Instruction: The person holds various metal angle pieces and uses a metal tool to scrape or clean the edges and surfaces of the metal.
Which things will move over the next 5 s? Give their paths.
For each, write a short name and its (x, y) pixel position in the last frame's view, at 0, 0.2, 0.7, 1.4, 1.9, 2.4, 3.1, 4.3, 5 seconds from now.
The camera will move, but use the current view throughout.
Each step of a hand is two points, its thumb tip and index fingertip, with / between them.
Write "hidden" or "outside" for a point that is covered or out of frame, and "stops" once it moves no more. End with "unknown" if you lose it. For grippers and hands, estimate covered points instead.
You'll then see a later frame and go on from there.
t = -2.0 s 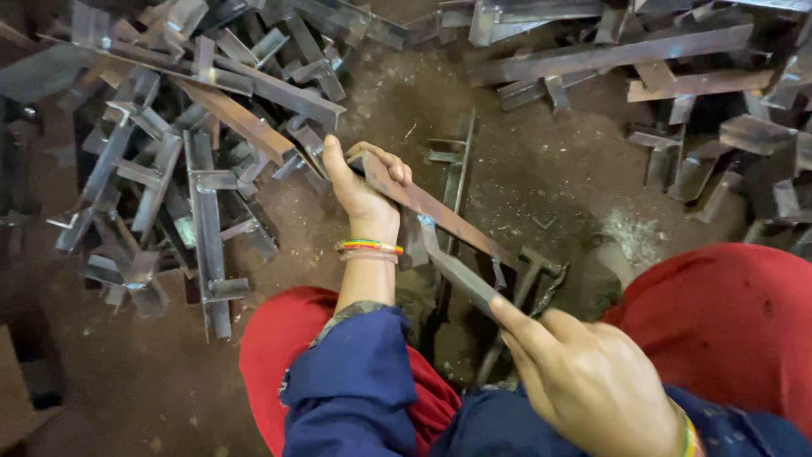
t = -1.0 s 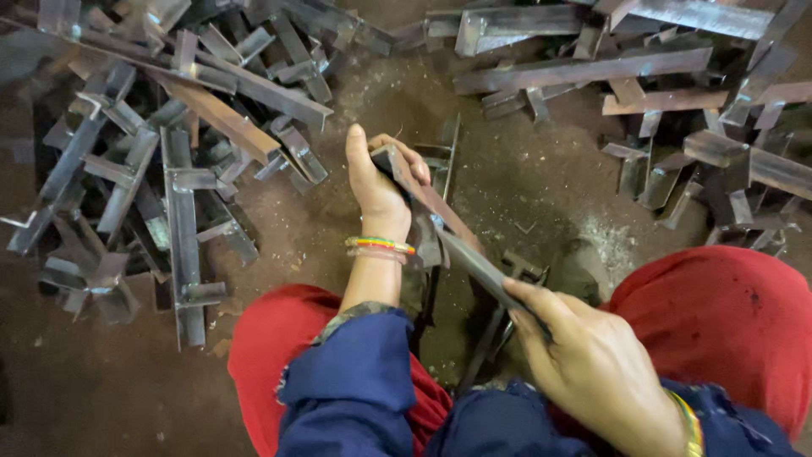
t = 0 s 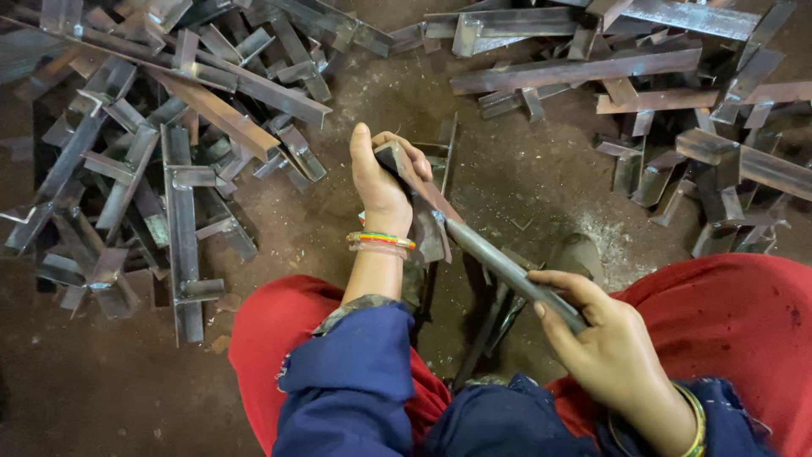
rusty steel angle piece with welded tabs: (425, 201) (428, 204) (429, 199) (434, 198) (439, 195) (429, 193) (424, 189) (431, 208) (488, 249)
steel chisel: (514, 274) (514, 283) (510, 248) (502, 230) (504, 248) (493, 252) (481, 254) (533, 238) (519, 254)
left hand: (355, 128)/(403, 157) (359, 129)/(407, 158) (363, 125)/(410, 157) (371, 117)/(422, 141) (378, 118)/(428, 145) (365, 119)/(414, 141) (359, 121)/(405, 140) (359, 133)/(406, 152) (376, 184)/(449, 183)
right hand: (542, 310)/(537, 275) (540, 326)/(529, 288) (515, 242)/(519, 253) (540, 235)/(542, 271) (561, 278)/(556, 298) (508, 281)/(511, 293) (495, 294)/(507, 301) (504, 202)/(503, 211) (507, 255)/(507, 236)

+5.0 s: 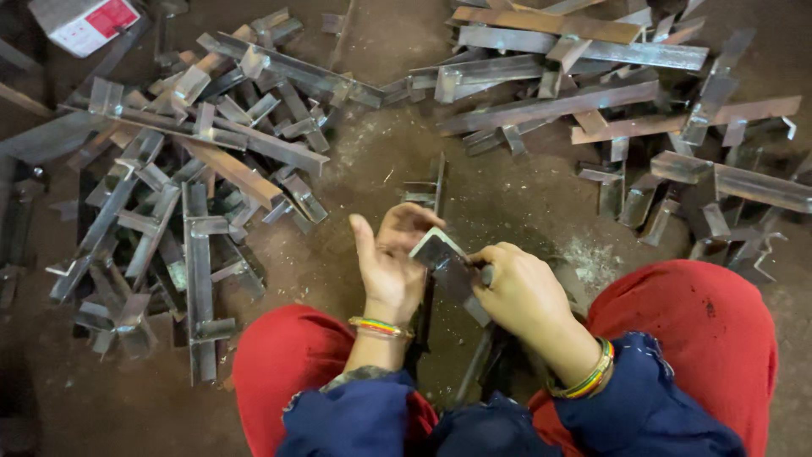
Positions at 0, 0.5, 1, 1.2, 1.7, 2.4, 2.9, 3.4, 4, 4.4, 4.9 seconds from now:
rusty steel angle piece with welded tabs: (454, 273) (491, 324) (498, 344) (488, 320) (408, 209) (406, 232) (409, 227) (424, 238) (395, 246) (390, 250) (383, 239)
steel chisel: (485, 277) (533, 334) (561, 353) (607, 338) (637, 295) (564, 290) (524, 272) (466, 250) (439, 282) (495, 256) (428, 202)
left hand: (354, 223)/(416, 219) (491, 273)/(510, 290) (486, 278)/(487, 282) (456, 248)/(457, 250) (444, 237)/(418, 223) (408, 235)/(405, 234) (405, 238)/(413, 253) (428, 255)/(432, 259) (386, 212)/(371, 219) (372, 227)/(352, 211) (386, 238)/(380, 214)
right hand: (474, 278)/(474, 261) (532, 340)/(521, 310) (550, 354)/(537, 332) (588, 336)/(575, 303) (614, 291)/(609, 274) (545, 282)/(540, 269) (502, 266)/(501, 252) (445, 251)/(444, 218) (420, 282)/(418, 271) (529, 208)/(520, 240) (478, 162)/(462, 214)

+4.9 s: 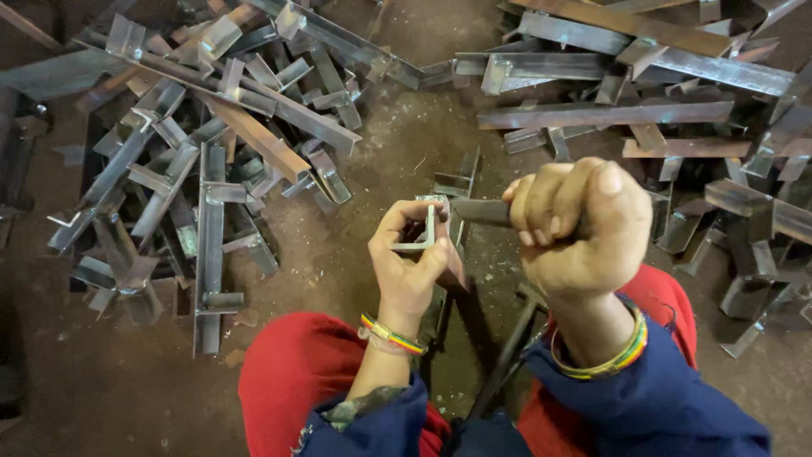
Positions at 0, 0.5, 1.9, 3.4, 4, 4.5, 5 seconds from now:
rusty steel angle piece with welded tabs: (438, 241) (426, 232) (441, 253) (433, 275) (435, 277) (436, 277) (445, 272)
steel chisel: (527, 216) (493, 205) (558, 216) (550, 232) (529, 231) (546, 238) (533, 239)
left hand: (443, 241)/(437, 210) (434, 231)/(424, 206) (426, 229)/(433, 219) (400, 233)/(419, 248) (407, 235)/(426, 250) (406, 225)/(424, 247) (408, 214)/(419, 240)
right hand: (616, 178)/(566, 235) (565, 159)/(523, 203) (664, 151)/(632, 202) (647, 154)/(635, 198) (602, 163)/(590, 192) (637, 163)/(622, 196) (607, 183)/(598, 212)

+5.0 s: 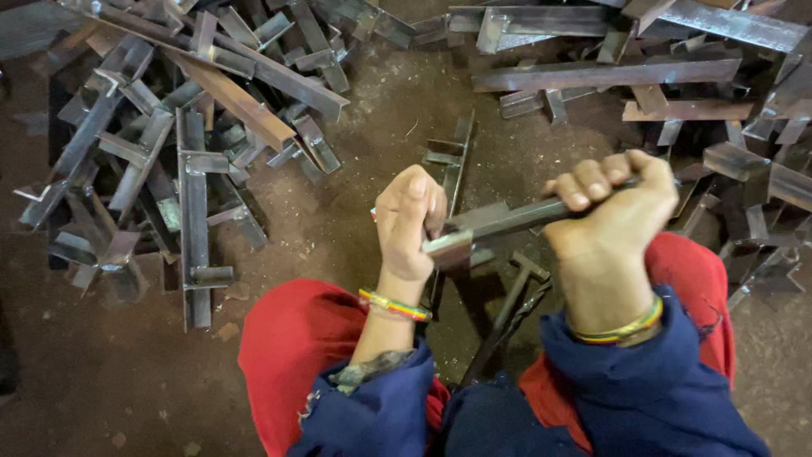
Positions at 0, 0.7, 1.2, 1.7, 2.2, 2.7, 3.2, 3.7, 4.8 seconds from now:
rusty steel angle piece with welded tabs: (454, 246) (468, 171) (457, 166) (493, 186) (475, 183) (485, 179) (473, 177) (478, 176) (472, 174)
steel chisel: (546, 211) (628, 219) (667, 236) (656, 234) (600, 203) (624, 215) (599, 212) (656, 232) (640, 231)
left hand: (415, 182)/(425, 211) (500, 159)/(476, 136) (492, 123)/(465, 124) (503, 144)/(473, 131) (519, 150)/(464, 136) (534, 150)/(474, 135) (512, 131)/(458, 130) (525, 137)/(466, 132) (513, 129)/(455, 130)
right hand: (631, 150)/(621, 181) (769, 171)/(719, 213) outside/(765, 248) outside/(742, 235) (723, 165)/(664, 203) (789, 189)/(704, 239) (766, 197)/(673, 235) outside/(726, 271) (793, 247)/(696, 265)

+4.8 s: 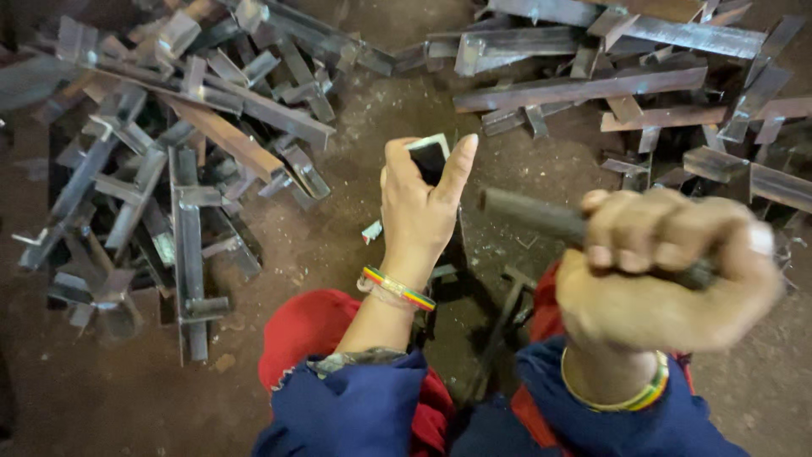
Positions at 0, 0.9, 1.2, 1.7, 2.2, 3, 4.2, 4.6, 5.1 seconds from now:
steel chisel: (594, 234) (540, 225) (583, 230) (527, 221) (559, 229) (592, 234) (581, 219) (607, 223) (550, 216)
left hand: (474, 147)/(424, 150) (464, 146)/(418, 149) (464, 146)/(417, 148) (444, 140)/(408, 154) (461, 140)/(417, 147) (474, 146)/(424, 149) (483, 150)/(429, 151) (460, 139)/(417, 147) (460, 143)/(413, 146)
right hand: (726, 238)/(645, 261) (644, 222)/(595, 245) (735, 243)/(650, 271) (644, 202)/(584, 232) (697, 225)/(619, 256) (731, 240)/(659, 264) (708, 205)/(634, 234) (767, 215)/(679, 255) (679, 201)/(606, 244)

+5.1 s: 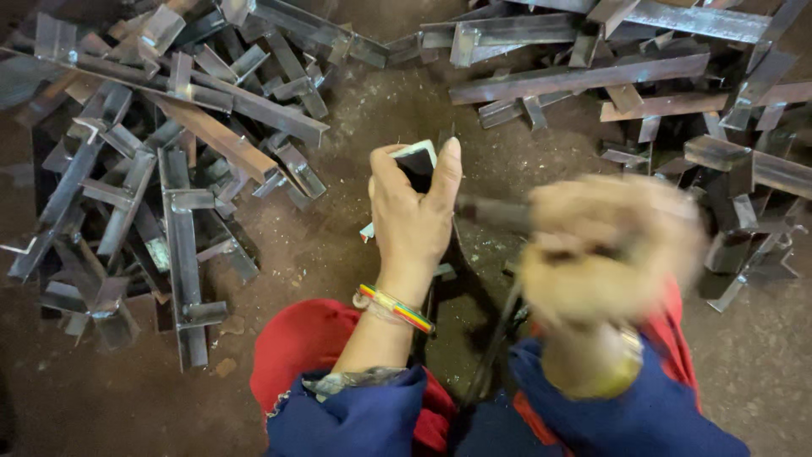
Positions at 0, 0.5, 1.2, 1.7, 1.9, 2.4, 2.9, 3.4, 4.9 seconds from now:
rusty steel angle piece with welded tabs: (429, 193) (430, 181) (447, 181) (436, 177) (445, 183) (456, 185) (441, 180) (443, 185) (461, 186)
steel chisel: (548, 223) (547, 188) (552, 139) (520, 169) (556, 169) (571, 177) (522, 176) (540, 175) (535, 194)
left hand: (456, 151)/(410, 154) (454, 131)/(426, 138) (430, 128)/(444, 133) (421, 125)/(434, 129) (429, 130)/(442, 136) (441, 131)/(454, 138) (431, 123)/(439, 128) (430, 122)/(442, 129) (452, 134)/(460, 136)
right hand: (677, 207)/(605, 251) (692, 121)/(618, 168) (621, 69)/(611, 90) (560, 91)/(569, 120) (629, 108)/(633, 135) (616, 125)/(623, 149) (555, 112)/(566, 137) (587, 101)/(599, 124) (572, 140)/(589, 157)

